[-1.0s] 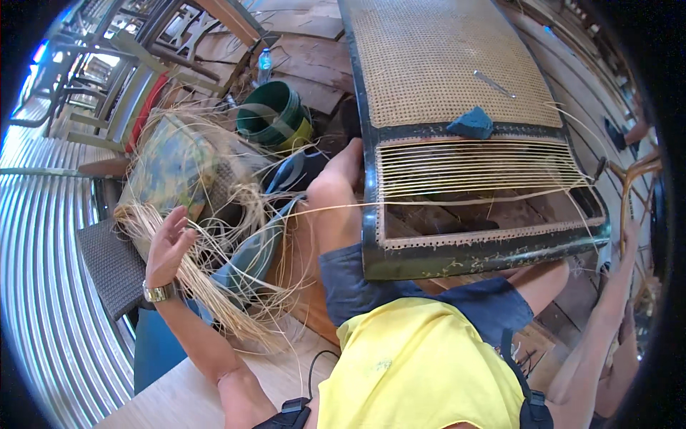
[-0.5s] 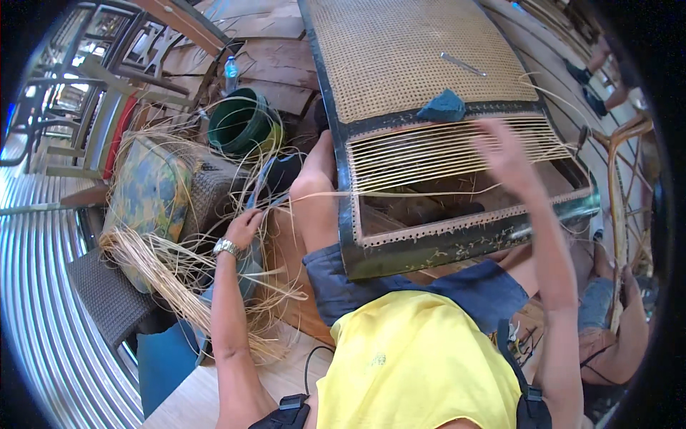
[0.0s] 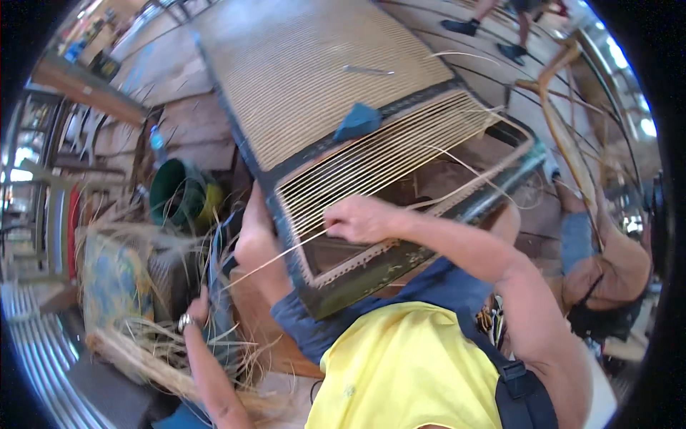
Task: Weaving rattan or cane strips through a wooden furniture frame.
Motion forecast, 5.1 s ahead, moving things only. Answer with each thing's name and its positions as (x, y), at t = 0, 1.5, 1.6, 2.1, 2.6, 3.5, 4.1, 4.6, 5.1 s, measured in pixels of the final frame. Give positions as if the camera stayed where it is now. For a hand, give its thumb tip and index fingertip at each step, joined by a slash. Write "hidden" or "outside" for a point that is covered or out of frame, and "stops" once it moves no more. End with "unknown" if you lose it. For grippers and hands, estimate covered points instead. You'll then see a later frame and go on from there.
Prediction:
blue cloth pad: (358, 121) (409, 119) (418, 126) (386, 120) (199, 145) (422, 110) (392, 112) (289, 121) (190, 125)
long thin rattan strip: (325, 232) (464, 133) (478, 162) (445, 150) (458, 142) (469, 154) (473, 156) (430, 149) (415, 160)
left hand: (205, 298)/(200, 284) (371, 112)/(388, 116) (378, 116)/(394, 121) (348, 101)/(359, 107) (180, 136)/(188, 140) (387, 117)/(369, 103) (352, 85)/(366, 96) (230, 98)/(243, 115) (162, 125)/(181, 131)
right hand: (334, 226)/(339, 224) (455, 126)/(449, 128) (440, 126)/(435, 128) (389, 125)/(391, 124) (575, 157)/(573, 159) (418, 89)/(411, 90) (399, 138)/(404, 148) (465, 164)/(462, 169) (585, 204)/(590, 202)

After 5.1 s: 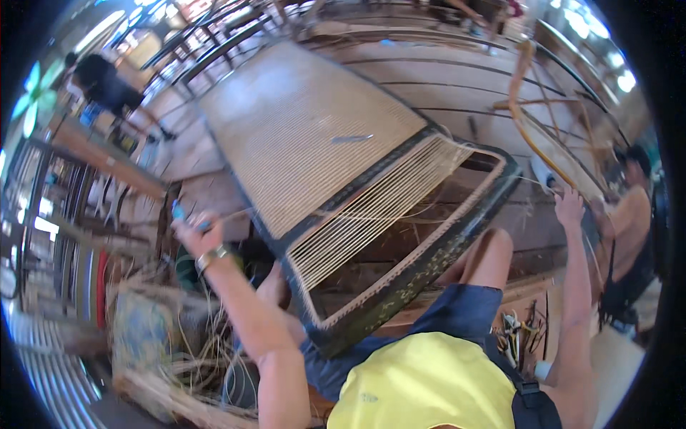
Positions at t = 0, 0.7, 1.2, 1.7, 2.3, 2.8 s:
blue cloth pad: (193, 222) (237, 231) (221, 221) (270, 214) (218, 269) (259, 268)
long thin rattan strip: (370, 219) (302, 237) (351, 220) (316, 231) (378, 190) (341, 301)
left hand: (170, 220)/(187, 226) (194, 227)/(223, 221) (227, 205)/(227, 217) (279, 210)/(265, 218) (209, 252)/(224, 268) (233, 256)/(251, 256)
right hand: (555, 190)/(560, 186) (314, 249)/(316, 221) (446, 139)/(446, 138) (319, 246)/(315, 226) (557, 115)/(556, 118) (240, 96)/(238, 87)

